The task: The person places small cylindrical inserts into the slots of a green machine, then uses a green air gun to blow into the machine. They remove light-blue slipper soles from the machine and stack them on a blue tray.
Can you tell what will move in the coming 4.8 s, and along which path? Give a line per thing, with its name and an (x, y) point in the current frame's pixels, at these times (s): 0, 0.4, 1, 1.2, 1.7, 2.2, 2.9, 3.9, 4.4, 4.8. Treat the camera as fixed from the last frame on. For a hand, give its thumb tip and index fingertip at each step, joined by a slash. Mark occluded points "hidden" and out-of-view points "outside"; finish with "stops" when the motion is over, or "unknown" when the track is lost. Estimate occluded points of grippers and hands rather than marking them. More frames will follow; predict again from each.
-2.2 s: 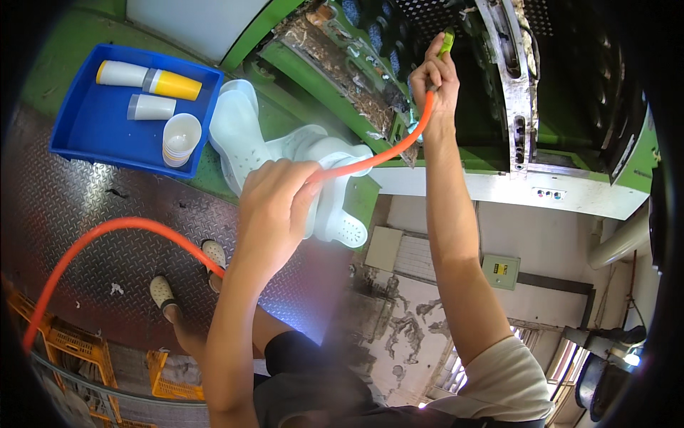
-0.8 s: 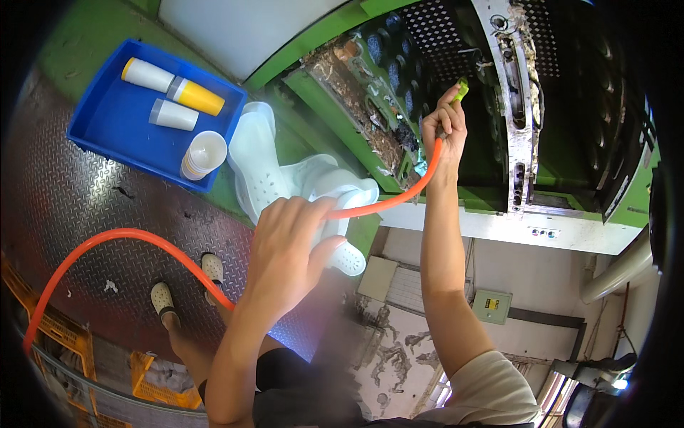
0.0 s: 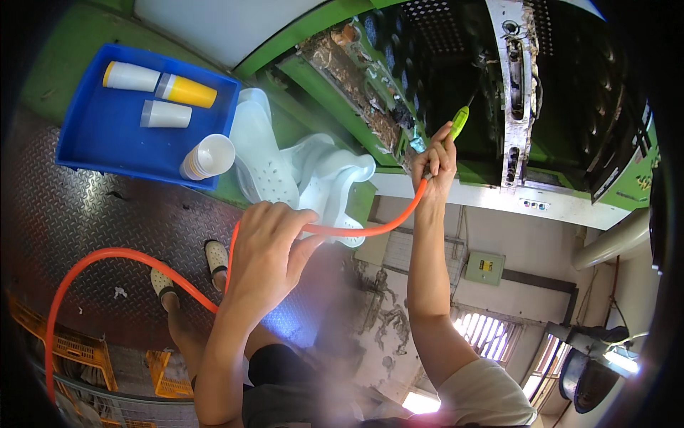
green air gun: (460, 121) (440, 174) (418, 256) (400, 274) (343, 272) (345, 267) (374, 239) (438, 219) (463, 74) (470, 60)
orange air hose: (337, 231) (333, 286) (334, 348) (344, 354) (274, 312) (284, 315) (347, 317) (352, 294) (400, 221) (411, 200)
left hand: (314, 241)/(311, 220) (317, 288)/(308, 271) (323, 350)/(319, 331) (345, 352)/(340, 327) (348, 286)/(343, 288) (347, 279)/(352, 273) (339, 323)/(332, 318) (324, 298)/(321, 300) (390, 241)/(381, 239) (400, 218)/(395, 214)
right hand: (452, 135)/(447, 124) (428, 198)/(425, 187) (410, 278)/(404, 268) (396, 293)/(388, 288) (342, 295)/(337, 298) (356, 281)/(343, 290) (373, 257)/(369, 251) (430, 237)/(423, 221) (455, 94)/(466, 89) (459, 76)/(471, 74)

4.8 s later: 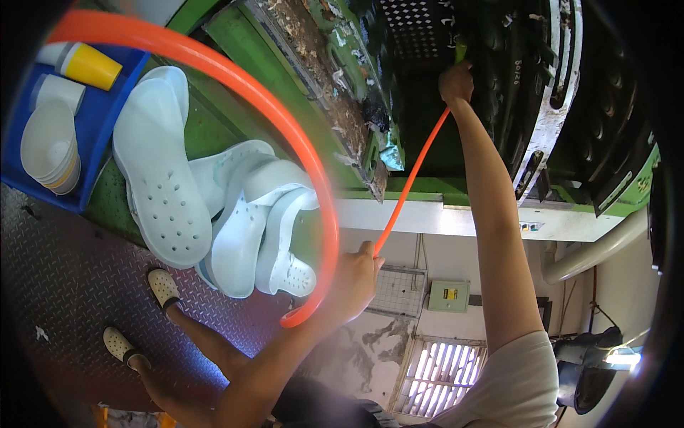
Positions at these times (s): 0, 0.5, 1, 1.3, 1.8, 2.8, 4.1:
green air gun: (461, 51) (459, 49) (459, 46) (465, 43) (463, 35) (461, 34) (420, 210)
orange air hose: (386, 233) (388, 220) (386, 226) (400, 203) (402, 190) (410, 167) outside
left hand: (376, 262)/(367, 256) (379, 253)/(368, 246) (375, 262)/(368, 258) (384, 237)/(378, 237) (395, 215)/(387, 216) (398, 207)/(390, 208) (348, 368)/(302, 338)
right hand: (446, 70)/(460, 70) (445, 65)/(459, 66) (446, 64)/(458, 64) (449, 55)/(459, 58) (445, 44)/(451, 47) (448, 44)/(452, 46) (412, 247)/(392, 242)

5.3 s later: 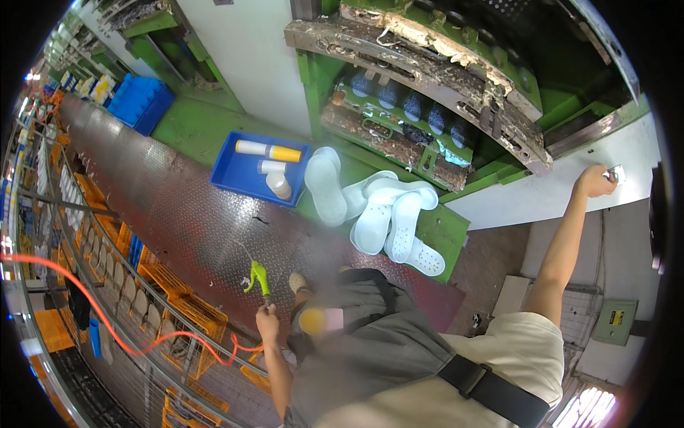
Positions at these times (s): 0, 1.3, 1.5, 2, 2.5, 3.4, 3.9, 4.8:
green air gun: (259, 276) (197, 130) stops
orange air hose: (176, 335) (175, 155) stops
tall stack of white cups with yellow band: (279, 185) (253, 170) (246, 177) (243, 163) stops
light-blue slipper sole: (325, 189) (332, 199) (334, 198) (285, 167) stops
light-blue slipper sole: (326, 156) (326, 156) (326, 156) (334, 190) (338, 194) (261, 160) stops
light-blue slipper sole with stain: (361, 193) (361, 193) (361, 193) (361, 193) (361, 193) (361, 193) (361, 193) (369, 209)
light-blue slipper sole: (404, 225) (404, 225) (404, 225) (404, 225) (404, 225) (404, 225) (404, 225) (420, 234)
light-blue slipper sole: (426, 258) (426, 258) (426, 258) (426, 258) (426, 258) (426, 258) (426, 258) (421, 283)
bunch of light-blue slipper soles: (374, 219) (374, 219) (374, 219) (374, 219) (374, 219) (379, 220) (381, 227) (403, 233)
left hand: (273, 305)/(273, 306) (259, 185)/(252, 170) (237, 186)/(231, 184) (248, 193)/(242, 191) (267, 208)/(262, 206) (369, 244)/(357, 241) (351, 237)/(346, 240) (364, 233)/(358, 228)
right hand: (605, 166)/(612, 177) (341, 230)/(351, 234) (338, 234)/(344, 236) (343, 216)/(356, 222) (334, 228)/(341, 229) (425, 193)/(422, 174) (413, 230)/(419, 225) (425, 264)/(431, 260)

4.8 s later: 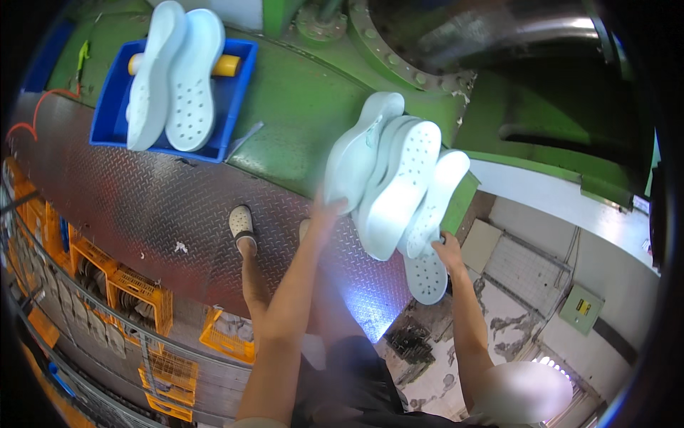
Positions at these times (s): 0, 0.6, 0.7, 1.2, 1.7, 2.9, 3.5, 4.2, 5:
light-blue slipper sole with stain: (356, 153) (231, 62) (186, 94) (149, 80) stops
light-blue slipper sole: (436, 203) (266, 180) (209, 182) (209, 166) (223, 164) (234, 292) (71, 85) (88, 89) (88, 89)
light-blue slipper sole: (425, 273) (367, 267) (356, 265) (291, 255) (291, 255) (263, 264) (92, 72) (111, 85) hidden
bunch of light-blue slipper soles: (398, 187) (299, 96) (299, 96) (299, 96) (299, 96) (299, 96) (299, 96) (286, 111) (79, 64)
left hand: (344, 197)/(329, 180) (140, 130)/(136, 105) (110, 126)/(110, 109) (169, 210)/(166, 207) (212, 183)/(187, 175) (222, 331)/(221, 311) (58, 128)/(60, 116) (212, 142)/(211, 128) unknown
right hand: (432, 243)/(437, 234) (304, 150)/(321, 138) (291, 142)/(318, 120) (295, 150)/(321, 122) (362, 273)/(368, 262) (291, 353)/(305, 322) (345, 115)/(373, 117) (315, 136)/(325, 134) (80, 103)/(94, 86)

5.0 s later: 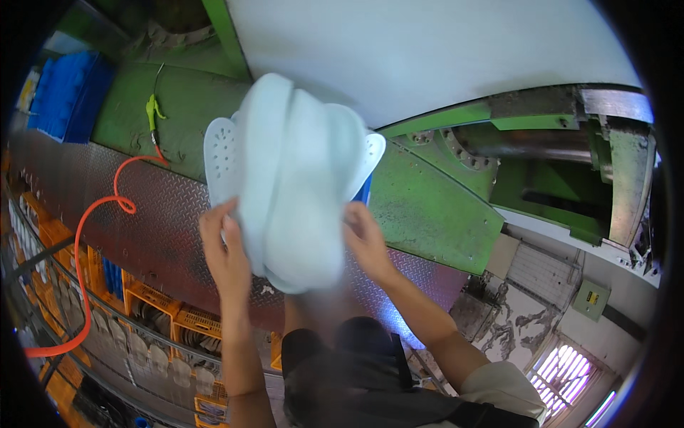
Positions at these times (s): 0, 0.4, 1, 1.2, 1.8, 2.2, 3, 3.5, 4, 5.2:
blue plastic tray: (299, 177) (299, 177) (300, 199) (291, 238) (177, 357) (101, 330) hidden hidden hidden hidden
light-blue slipper sole with stain: (363, 160) (363, 160) (355, 174) (352, 192) (134, 363) (47, 319) hidden hidden hidden hidden
light-blue slipper sole: (222, 166) (222, 166) (191, 199) (179, 212) hidden hidden hidden hidden hidden hidden
bunch of light-blue slipper soles: (297, 184) (282, 182) (287, 187) (275, 244) (157, 371) (85, 335) hidden hidden hidden hidden
left hand: (233, 220)/(233, 204) (205, 181)/(195, 176) (201, 182)/(207, 179) (179, 258)/(185, 248) (150, 407)/(146, 391) (99, 386)/(95, 374) unknown
right hand: (335, 231)/(338, 215) (379, 186)/(384, 186) (389, 182)/(372, 184) (385, 205)/(373, 202) (157, 281)/(173, 275) (73, 250)/(86, 249) unknown

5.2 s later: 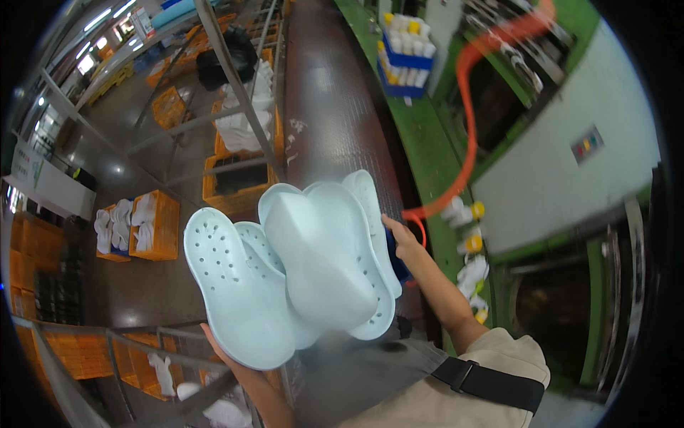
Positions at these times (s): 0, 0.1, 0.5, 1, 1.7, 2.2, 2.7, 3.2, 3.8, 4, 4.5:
blue plastic tray: (315, 278) (302, 235) (324, 94) (306, 25) (288, 5) outside outside outside outside stops
light-blue slipper sole with stain: (374, 225) (362, 184) (379, 69) (339, 14) outside outside outside outside outside stops
bunch of light-blue slipper soles: (318, 260) (309, 218) (337, 88) (312, 22) (291, 3) outside outside outside outside stops
left hand: (203, 323)/(222, 300) (196, 279)/(219, 259) (253, 83)/(273, 81) (262, 21)/(272, 22) (259, 3)/(264, 7) outside outside outside outside outside outside
right hand: (383, 213)/(371, 220) (373, 177)/(363, 188) (395, 89)/(391, 97) (350, 21)/(346, 28) (313, 1)/(311, 5) outside outside outside outside stops

